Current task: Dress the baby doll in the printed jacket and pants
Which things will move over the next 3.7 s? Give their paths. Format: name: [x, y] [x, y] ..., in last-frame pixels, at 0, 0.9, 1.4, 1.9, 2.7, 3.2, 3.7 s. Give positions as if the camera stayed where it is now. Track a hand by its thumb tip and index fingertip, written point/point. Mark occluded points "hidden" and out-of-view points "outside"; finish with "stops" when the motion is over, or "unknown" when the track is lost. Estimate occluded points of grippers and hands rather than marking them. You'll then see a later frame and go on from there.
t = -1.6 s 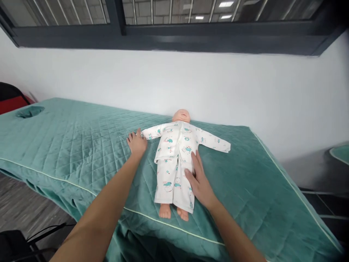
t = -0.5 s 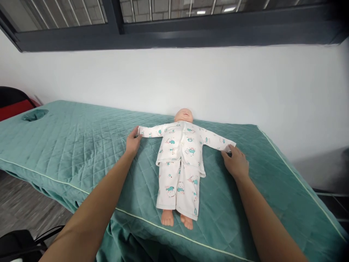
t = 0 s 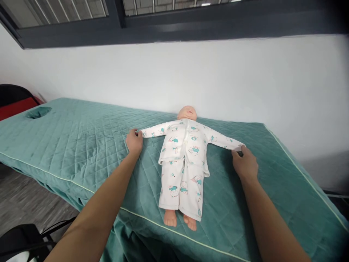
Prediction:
white printed baby pants: [182, 187] [182, 187] [180, 182] [178, 181] [181, 182] [180, 188] [180, 188]
left hand: [141, 131]/[139, 129] [157, 166]/[157, 157] [157, 174]/[159, 175] [158, 205]/[161, 205] [179, 213]/[185, 204] [169, 211]/[173, 206] [169, 142]/[171, 142]
right hand: [233, 150]/[241, 144] [202, 189]/[200, 176] [180, 212]/[176, 204] [180, 205]/[175, 203] [196, 217]/[197, 207] [200, 226]/[197, 216] unknown

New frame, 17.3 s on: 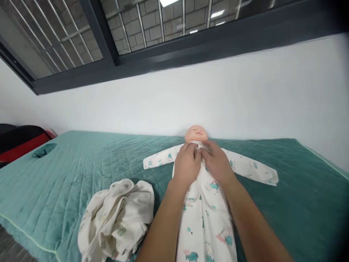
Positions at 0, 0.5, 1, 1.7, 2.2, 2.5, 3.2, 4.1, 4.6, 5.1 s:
white printed baby jacket: [200, 167] [198, 168] [200, 170] [199, 170] [199, 172] [199, 174] [198, 175] [199, 172] stops
left hand: [199, 152]/[202, 148] [197, 150]/[200, 144] [196, 150]/[200, 143] [194, 157]/[199, 154] [196, 160]/[199, 156] [198, 161]/[201, 157] [197, 162]/[199, 160] [196, 176]/[196, 179] [196, 179]/[196, 181] [196, 180]/[197, 181]
right hand: [204, 148]/[202, 143] [202, 150]/[199, 146] [201, 151]/[197, 146] [204, 167]/[201, 154] [205, 170]/[200, 161] [206, 170]/[199, 161] [204, 171]/[198, 162] [208, 170]/[206, 166] [203, 174]/[200, 177] [203, 177]/[201, 179]

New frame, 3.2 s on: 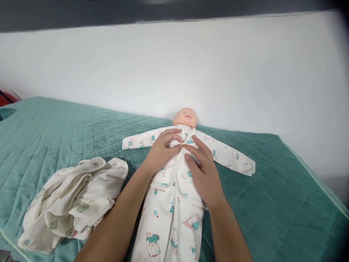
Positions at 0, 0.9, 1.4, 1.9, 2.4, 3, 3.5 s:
white printed baby jacket: [180, 159] [182, 156] [180, 155] [181, 156] [181, 155] [181, 154] [181, 151]
left hand: [181, 145]/[184, 144] [177, 160]/[177, 163] [176, 163]/[176, 165] [176, 164]/[177, 165] [176, 163]/[176, 165] [181, 165]/[178, 161] [156, 136]/[155, 139]
right hand: [187, 155]/[182, 145] [191, 155]/[190, 150] [185, 159]/[182, 161] [185, 161]/[182, 163] [183, 163]/[180, 164] [179, 164]/[182, 167] [213, 149]/[214, 149]

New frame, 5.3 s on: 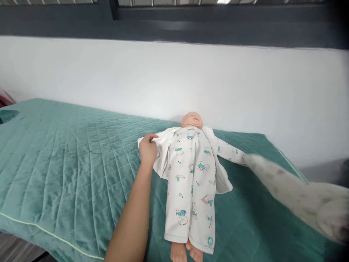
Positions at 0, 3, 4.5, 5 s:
left hand: [153, 144]/[157, 138] [157, 140]/[158, 136] [165, 140]/[168, 135] [169, 139]/[171, 130]

